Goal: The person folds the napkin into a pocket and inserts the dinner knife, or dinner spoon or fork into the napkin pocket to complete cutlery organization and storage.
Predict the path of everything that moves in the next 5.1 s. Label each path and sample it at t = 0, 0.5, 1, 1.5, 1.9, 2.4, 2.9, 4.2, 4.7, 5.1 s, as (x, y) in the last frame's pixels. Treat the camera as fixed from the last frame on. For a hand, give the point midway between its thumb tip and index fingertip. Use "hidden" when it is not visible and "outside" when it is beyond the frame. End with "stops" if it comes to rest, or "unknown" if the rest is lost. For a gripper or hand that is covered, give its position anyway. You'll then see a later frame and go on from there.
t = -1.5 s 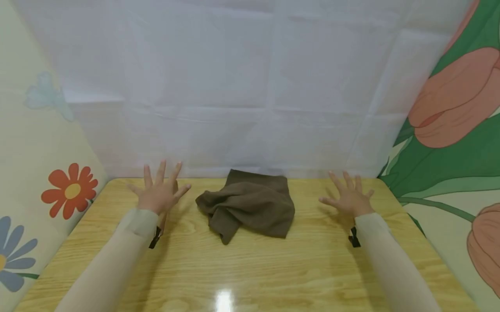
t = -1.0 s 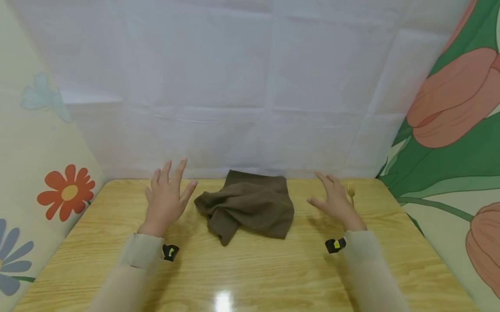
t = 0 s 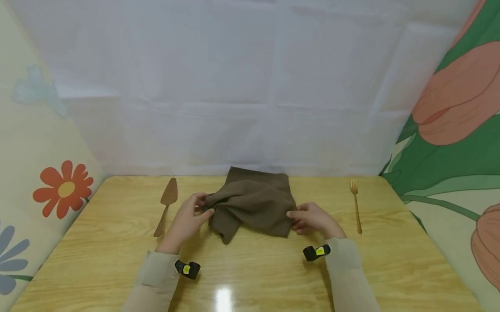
brown cloth napkin: (252, 203) (252, 203) (250, 203) (245, 216) (251, 230) (250, 232) (253, 231) (254, 209) (247, 214) (245, 218)
left hand: (195, 201) (197, 208) (198, 204) (199, 199) (193, 230) (201, 214) (207, 209) (186, 183) (168, 182) (173, 191)
right hand: (272, 214) (277, 204) (275, 189) (283, 194) (291, 208) (272, 204) (271, 194) (306, 173) (314, 200) (291, 205)

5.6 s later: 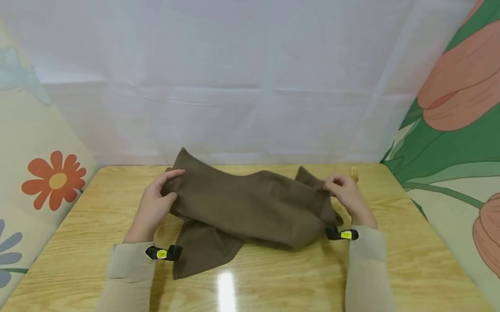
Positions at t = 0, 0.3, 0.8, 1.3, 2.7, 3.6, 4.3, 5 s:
brown cloth napkin: (246, 211) (252, 203) (251, 211) (250, 211) (251, 203) (253, 207) (256, 207) (259, 237)
left hand: (164, 181) (163, 175) (169, 192) (173, 200) (174, 170) (169, 234) unknown
right hand: (307, 185) (317, 173) (309, 200) (309, 198) (306, 184) (316, 220) (321, 200) (326, 219)

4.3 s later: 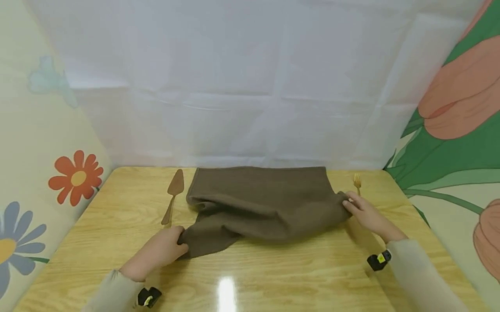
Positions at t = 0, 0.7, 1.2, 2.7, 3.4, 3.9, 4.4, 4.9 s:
brown cloth napkin: (262, 209) (264, 236) (266, 240) (259, 239) (262, 246) (263, 249) stops
right hand: (325, 204) (329, 222) (332, 227) (282, 200) (330, 216) (340, 248) (339, 266) unknown

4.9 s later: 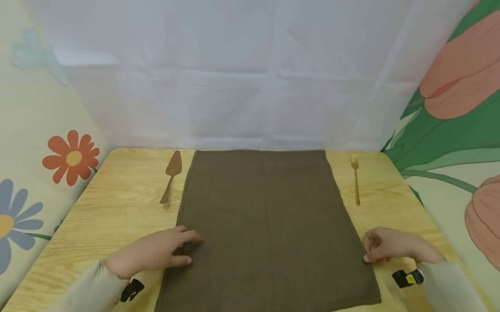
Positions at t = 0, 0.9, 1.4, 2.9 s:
brown cloth napkin: (263, 228) (264, 223) (265, 221) (267, 216)
left hand: (183, 250) (187, 167) (193, 167) (182, 148)

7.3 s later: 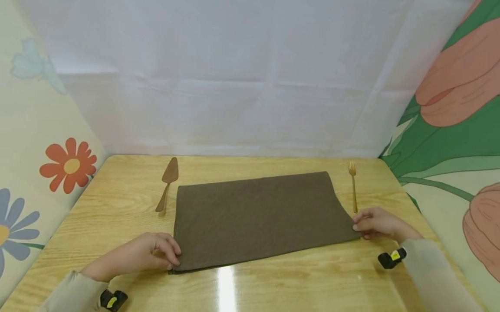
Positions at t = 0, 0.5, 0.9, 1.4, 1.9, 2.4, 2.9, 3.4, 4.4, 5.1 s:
left hand: (162, 264) (162, 270) (164, 254) (164, 238) (167, 228) (160, 243) (160, 241) (158, 242) (228, 189) (229, 197)
right hand: (334, 225) (335, 227) (337, 229) (337, 237) (336, 239) (335, 237) (333, 236) (331, 234) (269, 190) (254, 193)

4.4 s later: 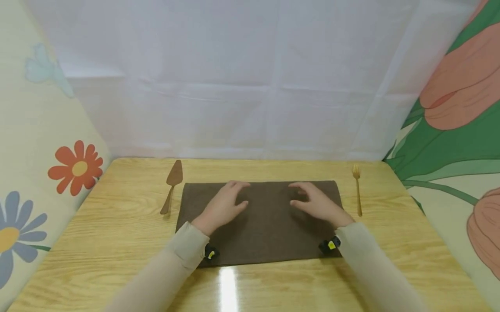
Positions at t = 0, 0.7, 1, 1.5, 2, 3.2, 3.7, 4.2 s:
brown cloth napkin: (264, 221) (264, 221) (264, 221) (263, 220) (263, 215) (262, 212) stops
left hand: (234, 192) (233, 200) (219, 201) (210, 199) (211, 195) (232, 211) (281, 236) (303, 243)
right hand: (274, 193) (259, 196) (273, 194) (290, 192) (290, 189) (311, 179) (316, 179) (315, 181)

